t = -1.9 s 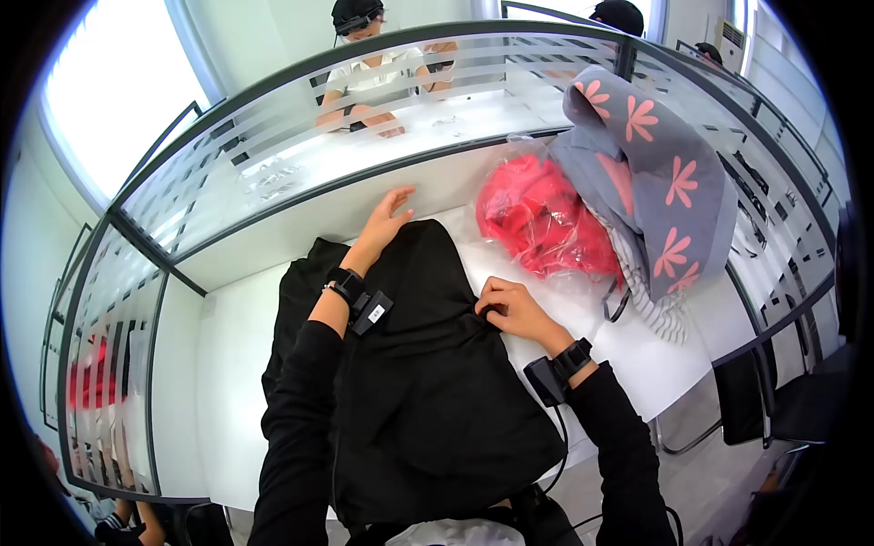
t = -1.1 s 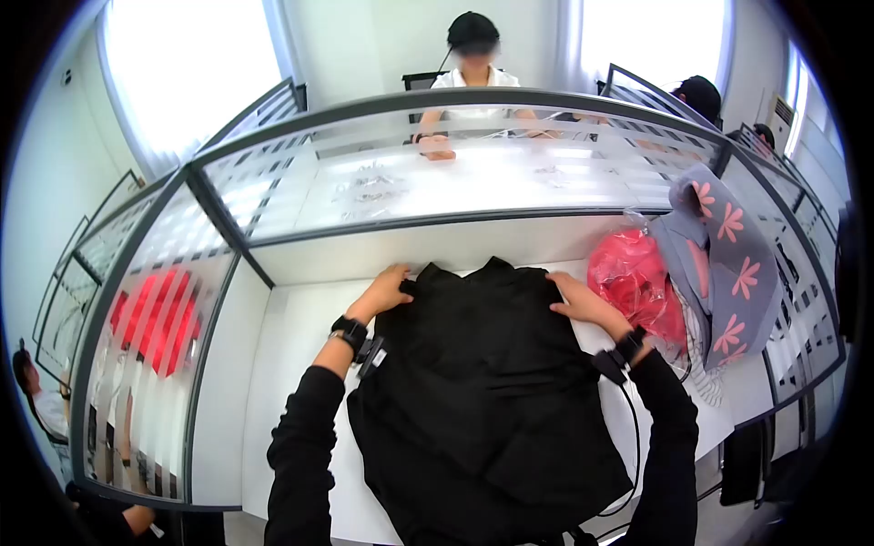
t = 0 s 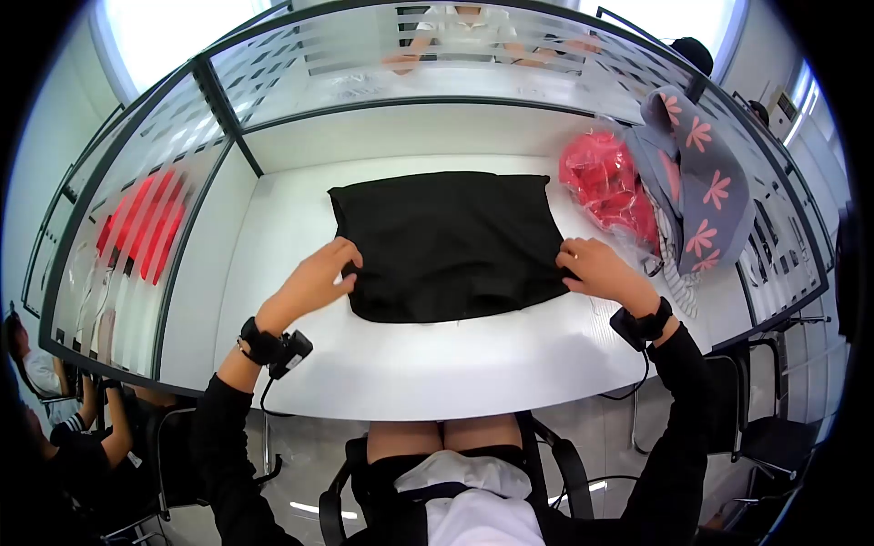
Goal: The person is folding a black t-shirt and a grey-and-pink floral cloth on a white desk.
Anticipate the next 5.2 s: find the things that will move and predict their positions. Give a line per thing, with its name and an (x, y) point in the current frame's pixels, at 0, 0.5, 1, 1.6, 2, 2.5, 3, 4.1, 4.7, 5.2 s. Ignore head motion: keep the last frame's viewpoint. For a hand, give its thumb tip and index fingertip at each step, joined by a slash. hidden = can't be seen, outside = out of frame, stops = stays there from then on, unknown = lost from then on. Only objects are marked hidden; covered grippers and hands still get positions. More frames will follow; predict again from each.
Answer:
black t-shirt: (451, 246) (449, 250) (436, 260) (436, 275) (444, 326) (453, 290) (460, 285) (443, 296) (429, 341) (423, 307)
left hand: (352, 279)/(356, 265) (348, 300)/(354, 261) (336, 338)/(338, 333) (388, 429)/(389, 366) (373, 445)/(386, 435) (374, 237)/(363, 237) (402, 348)/(414, 289) (410, 399)/(434, 365) (385, 414)/(388, 384) (417, 341)/(410, 284)
right hand: (569, 284)/(566, 267) (548, 305)/(525, 268) (534, 319)/(534, 284) (507, 401)/(482, 330) (531, 421)/(514, 405) (517, 244)/(517, 227) (483, 354)/(461, 333) (518, 371)/(495, 340) (509, 392)/(501, 354) (469, 313)/(454, 274)

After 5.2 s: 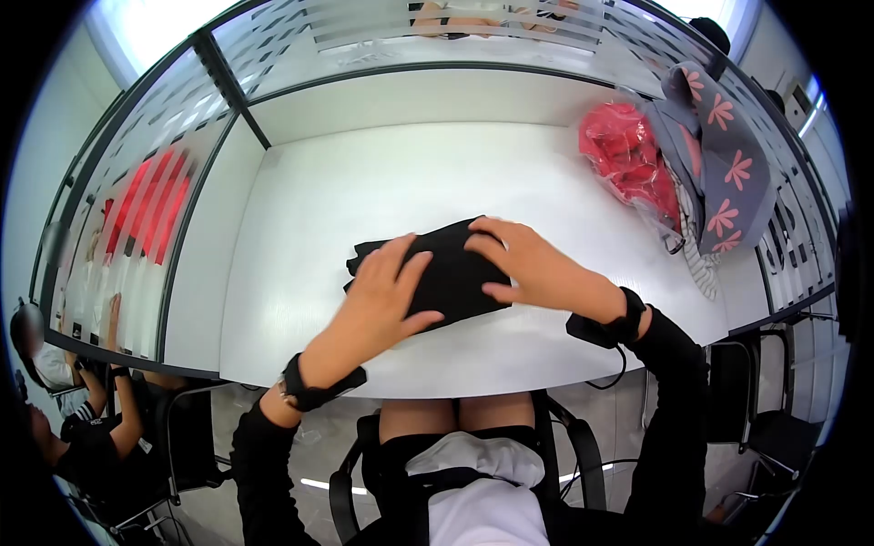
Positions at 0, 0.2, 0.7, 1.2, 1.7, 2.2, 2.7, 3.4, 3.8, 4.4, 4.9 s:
black t-shirt: (440, 276) (419, 273) (234, 373) hidden hidden hidden hidden hidden hidden hidden hidden
grey-and-pink floral cloth: (713, 160) (713, 160) (713, 160) (713, 160) (713, 160) (708, 154) (604, 165) (476, 225) (480, 219) (487, 221) (476, 227)
left hand: (433, 313)/(426, 251) (446, 317)/(448, 258) (218, 408)/(227, 388) (161, 356)/(149, 345) (152, 396)/(160, 387) (391, 282)/(419, 285) (527, 217)/(518, 177) (351, 288)/(341, 251) (458, 292)/(464, 268) (432, 225)/(423, 224) (425, 209)/(430, 227)
right hand: (488, 283)/(473, 241) (499, 313)/(477, 272) (530, 305)/(513, 275) (533, 328)/(517, 302) (658, 154)/(670, 142) (723, 179)/(726, 183) (732, 119)/(680, 86) (571, 220)/(569, 218) (543, 253)/(541, 238) (546, 257)/(538, 238) (549, 249)/(542, 237)

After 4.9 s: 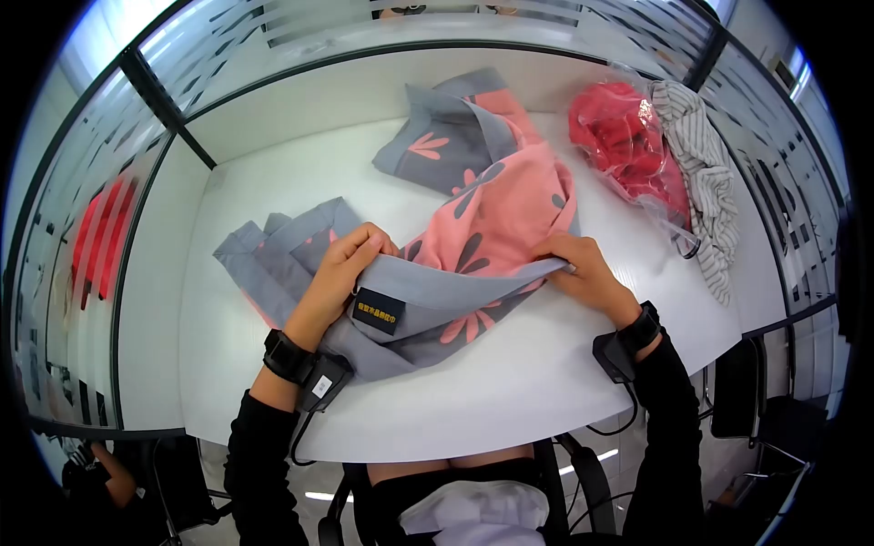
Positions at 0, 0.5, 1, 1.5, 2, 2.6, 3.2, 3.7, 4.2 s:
grey-and-pink floral cloth: (448, 253) (446, 253) (443, 254) (440, 261) (438, 260) (439, 262) (427, 254) (424, 254) (434, 101)
left hand: (379, 235)/(387, 257) (359, 236)/(375, 259) (374, 314)/(371, 283) (362, 343)/(384, 276) (364, 315)/(359, 301) (363, 319)/(361, 305) (298, 245)/(296, 223) (197, 232)/(179, 213) (100, 112)/(97, 99)
right hand: (544, 271)/(535, 257) (534, 265)/(552, 274) (538, 304)/(556, 280) (551, 299)/(563, 268) (556, 290)/(558, 266) (554, 291)/(558, 266) (578, 259)/(591, 244) (660, 209)/(666, 187) unknown

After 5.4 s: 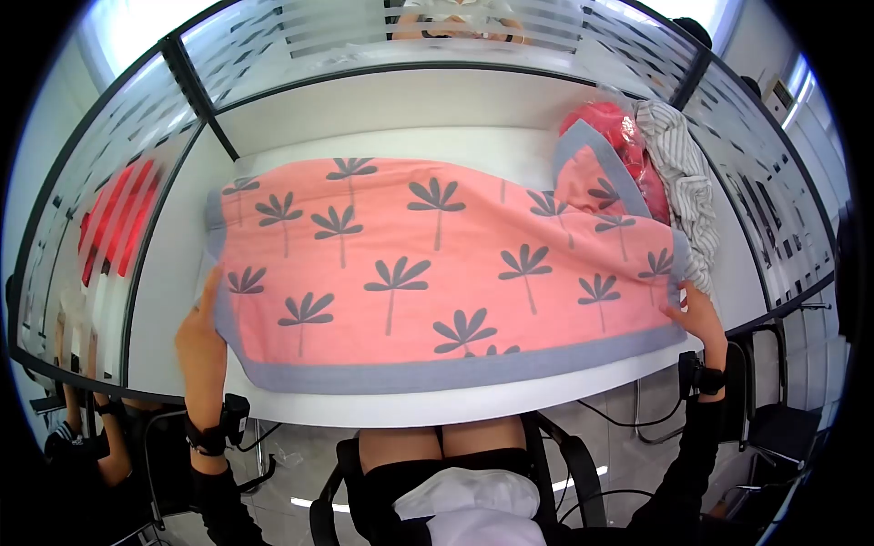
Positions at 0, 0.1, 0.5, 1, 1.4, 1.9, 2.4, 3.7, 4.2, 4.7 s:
grey-and-pink floral cloth: (444, 273) (447, 273) (467, 273) (447, 250) (453, 247) (451, 249) (448, 250) (428, 243) (420, 239) (354, 161)
left hand: (210, 317)/(218, 264) (231, 304)/(244, 248) (410, 266)/(443, 225) (439, 278)/(460, 258) (458, 268)/(458, 262) (460, 264)/(458, 262) (459, 260)/(458, 257) (431, 239)/(440, 236) (321, 146)/(336, 130) (147, 142)/(161, 127)
right hand: (664, 309)/(682, 287) (665, 316)/(685, 294) (641, 287)/(641, 228) (477, 275)/(466, 254) (474, 253)/(470, 264) (467, 260)/(468, 260) (464, 268)/(465, 261) (452, 344)/(436, 307) (504, 335)/(491, 284) (617, 139)/(617, 122)

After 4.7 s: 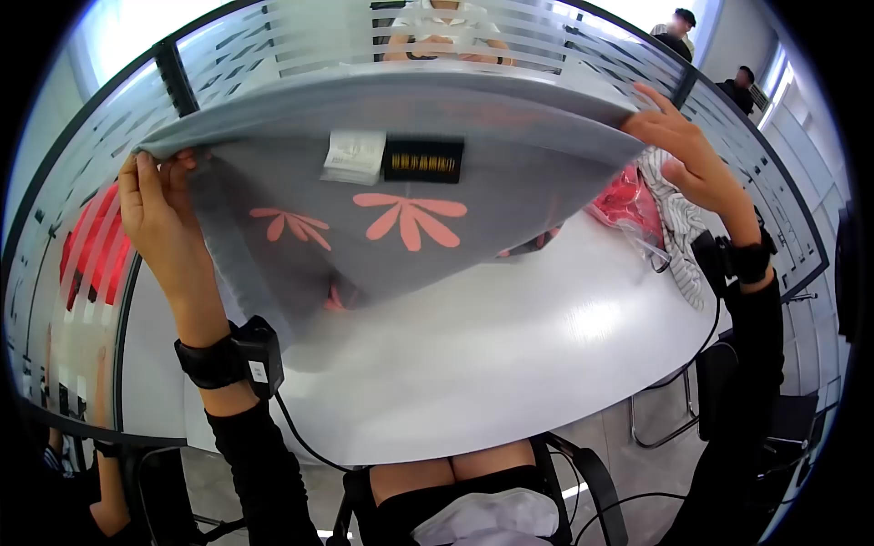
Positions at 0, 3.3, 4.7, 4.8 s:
grey-and-pink floral cloth: (396, 191) (478, 165) (481, 338) (470, 339)

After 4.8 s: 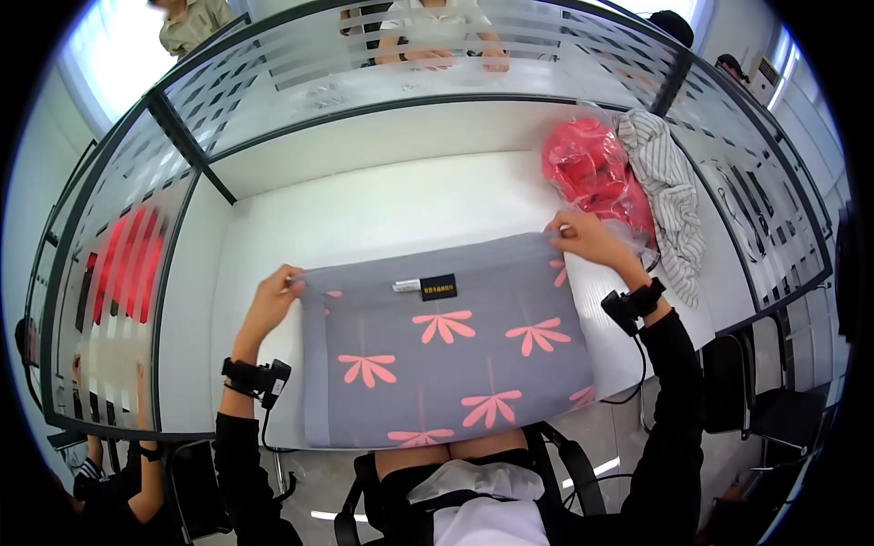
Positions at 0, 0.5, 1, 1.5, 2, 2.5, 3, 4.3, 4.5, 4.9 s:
grey-and-pink floral cloth: (448, 344) (440, 335) (440, 344) (392, 179) (426, 295) (463, 323) (461, 308) (454, 308) (451, 309) (451, 301)
left hand: (301, 282)/(303, 278) (305, 288)/(307, 284) (311, 286)/(302, 281) (198, 248)/(183, 251) (404, 447)/(414, 438) (420, 370)/(436, 342) (375, 383)/(374, 332) (384, 323)/(382, 285) (377, 316)/(375, 283) (366, 310)/(361, 285)
right hand: (556, 245)/(553, 236) (548, 257)/(548, 248) (538, 256)/(551, 243) (629, 125)/(637, 115) (576, 258)/(572, 252) (545, 291)/(541, 256) (508, 263)/(513, 210) (528, 306)/(515, 270) (526, 300)/(515, 264) (524, 289)/(522, 244)

